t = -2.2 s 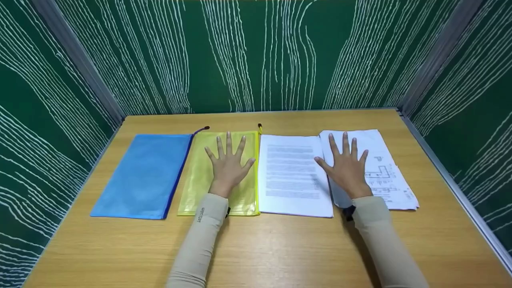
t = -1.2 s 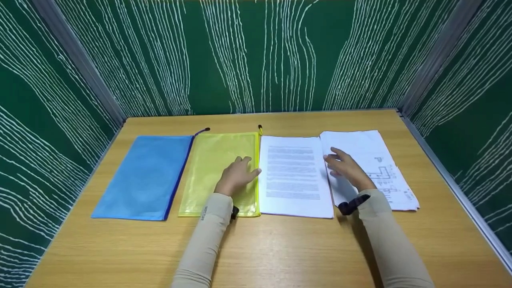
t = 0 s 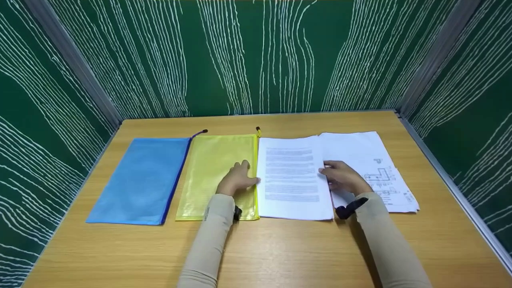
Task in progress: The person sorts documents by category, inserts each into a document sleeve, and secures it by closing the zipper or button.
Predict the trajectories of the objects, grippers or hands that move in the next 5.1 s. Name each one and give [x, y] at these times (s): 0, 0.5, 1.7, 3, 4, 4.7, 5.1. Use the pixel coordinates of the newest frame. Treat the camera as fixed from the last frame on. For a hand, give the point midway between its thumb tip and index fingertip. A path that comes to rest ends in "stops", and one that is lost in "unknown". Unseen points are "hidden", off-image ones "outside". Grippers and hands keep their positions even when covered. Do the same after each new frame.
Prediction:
stack of printed text pages: [292, 176] [291, 175] [292, 173] [293, 170] [294, 158] [289, 168] [288, 169]

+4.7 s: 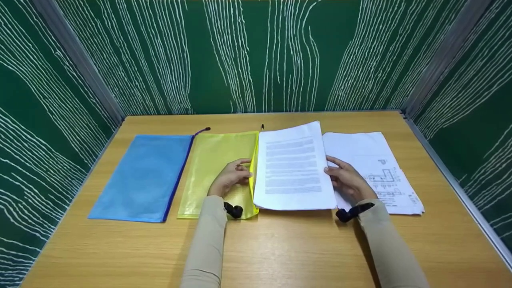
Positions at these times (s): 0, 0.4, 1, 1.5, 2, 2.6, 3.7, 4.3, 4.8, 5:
stack of printed text pages: [292, 167] [291, 168] [292, 166] [292, 165] [292, 165] [292, 164] [286, 170] [282, 171] [278, 171] [277, 171]
right hand: [334, 161] [332, 161] [332, 156] [332, 152] [332, 151] [332, 150] [325, 160] [322, 163] [318, 164] [316, 164]

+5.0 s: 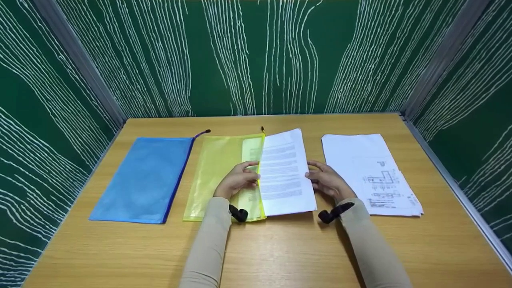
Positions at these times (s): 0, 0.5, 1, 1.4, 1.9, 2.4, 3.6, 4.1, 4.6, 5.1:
stack of printed text pages: [276, 173] [271, 174] [267, 174] [263, 174] [260, 174] [257, 175] [248, 176] [247, 176] [243, 177] [241, 178]
right hand: [315, 166] [310, 168] [305, 167] [302, 167] [300, 168] [297, 168] [289, 171] [287, 171] [284, 171] [282, 172]

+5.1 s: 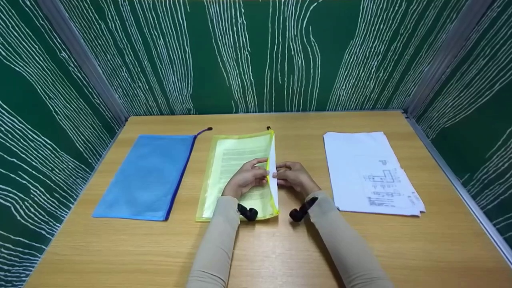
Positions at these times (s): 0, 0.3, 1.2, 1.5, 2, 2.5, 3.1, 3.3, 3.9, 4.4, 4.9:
left hand: [279, 165] [280, 165] [281, 168] [282, 169] [284, 170] [277, 160] [272, 147] [274, 145] [274, 152] unknown
right hand: [284, 169] [282, 170] [284, 173] [288, 171] [293, 168] [301, 161] [307, 153] [306, 153] [303, 152] [301, 149] [300, 142]

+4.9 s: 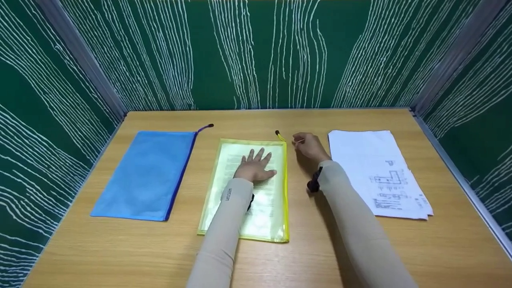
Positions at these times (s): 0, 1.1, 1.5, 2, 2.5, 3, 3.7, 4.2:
right hand: [304, 140] [289, 139] [295, 140] [302, 141] [305, 143] [307, 147] [309, 150] [308, 153]

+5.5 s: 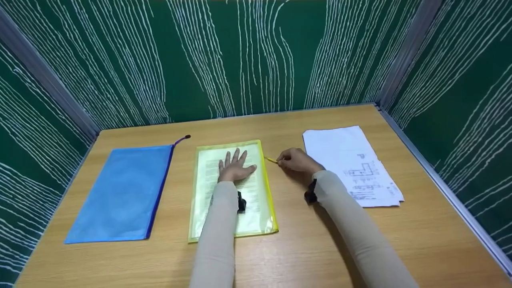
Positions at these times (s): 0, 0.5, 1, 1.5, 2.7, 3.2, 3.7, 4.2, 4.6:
right hand: [288, 162] [289, 166] [291, 170] [292, 174] [294, 186] [295, 193] [296, 194] [300, 202] [304, 208]

